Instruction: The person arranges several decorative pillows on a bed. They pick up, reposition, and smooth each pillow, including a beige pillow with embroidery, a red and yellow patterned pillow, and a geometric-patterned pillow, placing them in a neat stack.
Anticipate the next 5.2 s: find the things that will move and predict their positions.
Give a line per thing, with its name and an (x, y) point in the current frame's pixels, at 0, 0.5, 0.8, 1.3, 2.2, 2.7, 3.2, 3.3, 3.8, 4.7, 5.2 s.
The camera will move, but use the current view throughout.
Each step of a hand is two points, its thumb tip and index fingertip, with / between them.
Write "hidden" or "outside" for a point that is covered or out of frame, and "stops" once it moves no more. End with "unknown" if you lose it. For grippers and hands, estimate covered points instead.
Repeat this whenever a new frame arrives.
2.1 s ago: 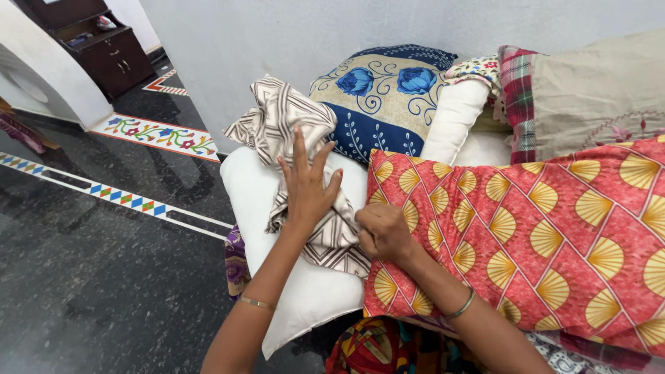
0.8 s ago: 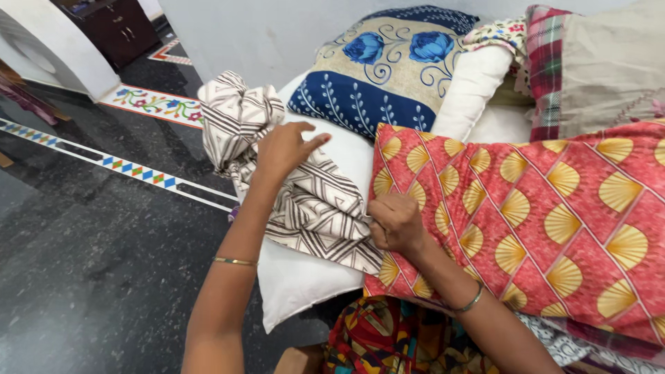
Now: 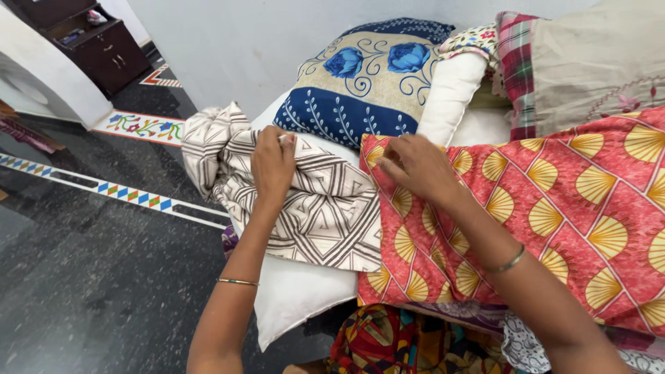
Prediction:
cream and brown geometric pillowcase: (301, 192) (276, 137) (308, 126) (304, 124) (273, 152) (281, 167) (271, 161) (270, 161) (262, 163) (264, 162) (269, 160)
red and yellow fan-patterned pillow: (530, 218) (544, 224) (551, 221) (539, 226) (534, 238) (534, 240) (538, 242) (538, 243) (537, 241) (538, 240) (543, 237)
left hand: (293, 134)/(284, 139) (315, 63)/(316, 61) (399, 97)/(384, 70) (343, 172)/(361, 144) (337, 172)/(336, 149) (347, 185)/(344, 169) (321, 156)/(326, 155) (320, 162)/(323, 151) (296, 153)/(307, 143) (324, 141)/(320, 143) (338, 141)/(324, 132)
right hand: (379, 165)/(392, 158) (390, 150)/(402, 136) (389, 152)/(405, 137) (386, 161)/(407, 140) (388, 195)/(395, 166) (384, 200)/(393, 174) stops

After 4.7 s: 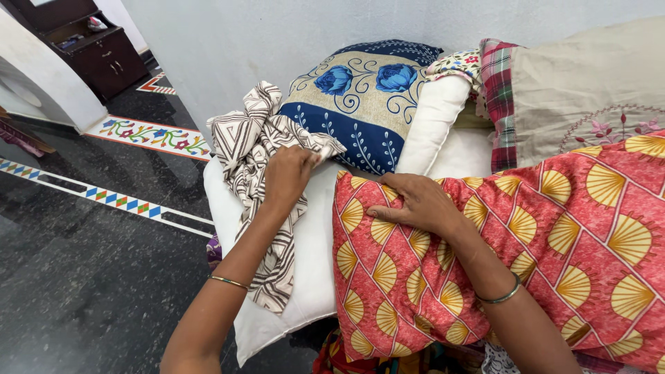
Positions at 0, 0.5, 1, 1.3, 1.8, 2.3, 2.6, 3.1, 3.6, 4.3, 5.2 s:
cream and brown geometric pillowcase: (257, 177) (261, 175) (259, 176) (264, 175) (272, 179) (286, 174) (318, 161) (320, 171) (352, 156) (320, 168) (351, 186)
left hand: (315, 158)/(311, 159) (329, 158)/(315, 149) (320, 152)/(316, 154) (327, 161)/(329, 165) (342, 152)/(344, 152) (349, 198)/(348, 185) (331, 202)/(330, 186) (427, 216)/(416, 166) (331, 206)/(333, 189) (361, 224)/(357, 199) (309, 273)/(308, 253)
right hand: (372, 212)/(380, 189) (372, 212)/(383, 190) (370, 212)/(383, 192) (371, 214)/(381, 191) (375, 194)/(392, 147) (431, 149)/(431, 142) (454, 142)/(456, 131) (427, 179)/(430, 158) (458, 154)/(466, 147) (412, 203)/(400, 182) (477, 91)/(475, 85)

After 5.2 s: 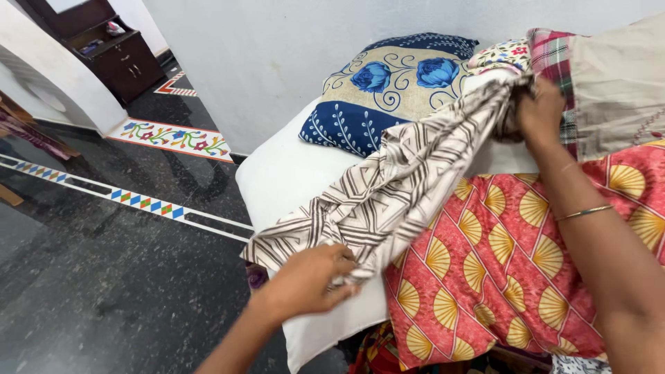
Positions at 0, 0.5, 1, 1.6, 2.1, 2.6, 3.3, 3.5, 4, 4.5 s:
cream and brown geometric pillowcase: (390, 192) (380, 198) (325, 174) (320, 205) (305, 195) (339, 166) (341, 170) (341, 165) (330, 170) (340, 161)
red and yellow fan-patterned pillow: (551, 260) (551, 260) (551, 260) (551, 260) (551, 260) (551, 260) (569, 260) (570, 263) (574, 270) (565, 269)
left hand: (353, 288)/(348, 265) (341, 266)/(350, 242) (411, 329)/(404, 273) (334, 268)/(323, 235) (369, 277)/(353, 246) (379, 290)/(368, 261) (413, 289)/(393, 241) (398, 255)/(377, 213) (399, 289)/(411, 254) (348, 235)/(357, 224)
right hand: (524, 87)/(522, 81) (473, 134)/(471, 132) unknown

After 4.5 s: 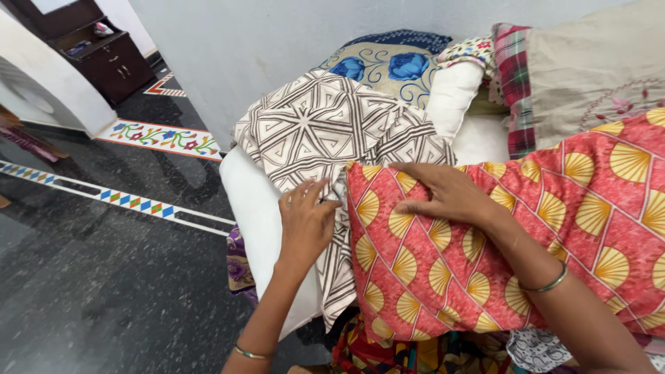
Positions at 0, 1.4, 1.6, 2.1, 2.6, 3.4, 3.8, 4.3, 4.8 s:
cream and brown geometric pillowcase: (322, 145) (335, 141) (332, 132) (315, 138) (319, 138) (316, 135) (314, 135) (316, 149) (319, 146)
red and yellow fan-patterned pillow: (525, 239) (538, 237) (536, 232) (530, 217) (538, 220) (550, 222) (532, 233) (522, 243) (519, 235)
left hand: (330, 213)/(339, 204) (340, 184)/(312, 148) (339, 190)/(318, 156) (319, 202)/(328, 185) (320, 214)/(315, 195) (319, 218)/(307, 184) (330, 230)/(321, 179) (347, 248)/(359, 201) (342, 239)/(349, 224)
right hand: (398, 209)/(394, 166) (392, 216)/(388, 184) (389, 212)/(389, 183) (394, 143)/(400, 132) (422, 121)/(439, 107) (415, 229)/(410, 190) (382, 217)/(378, 179) (366, 218)/(368, 189) (350, 230)/(335, 197)

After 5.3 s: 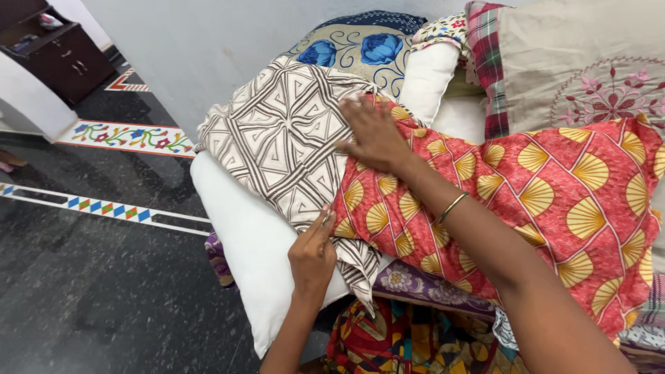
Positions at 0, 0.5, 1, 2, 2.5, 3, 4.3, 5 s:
cream and brown geometric pillowcase: (286, 140) (290, 137) (286, 140) (292, 145) (314, 140) (319, 132) (308, 136) (306, 142)
red and yellow fan-patterned pillow: (499, 208) (497, 213) (487, 205) (479, 212) (482, 220) (500, 216) (499, 210) (488, 211)
left hand: (323, 237)/(332, 213) (360, 185)/(355, 156) (364, 126)/(354, 102) (385, 95)/(378, 103) (423, 119)/(424, 104) (352, 194)/(349, 185) (365, 204)/(363, 198) (354, 220)/(352, 210)
right hand: (335, 151)/(340, 106) (376, 166)/(375, 142) (380, 126)/(395, 105) (382, 135)/(399, 119) (409, 118)/(412, 120) (416, 108)/(425, 103) (365, 125)/(374, 90) (396, 265)/(389, 200)

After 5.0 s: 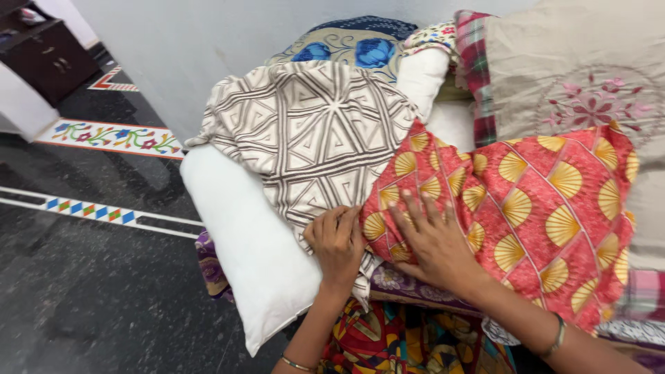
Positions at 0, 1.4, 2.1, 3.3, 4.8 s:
cream and brown geometric pillowcase: (312, 140) (306, 149) (309, 137) (299, 150) (315, 149)
red and yellow fan-patterned pillow: (488, 213) (458, 219) (455, 216) (456, 219) (454, 227)
left hand: (356, 219)/(355, 209) (372, 241)/(364, 227) (373, 208)/(349, 175) (402, 104)/(384, 110) (435, 170)/(419, 130)
right hand: (396, 265)/(392, 201) (379, 244)/(375, 201) (369, 182)/(360, 131) (412, 173)/(420, 148) (421, 131)/(415, 117)

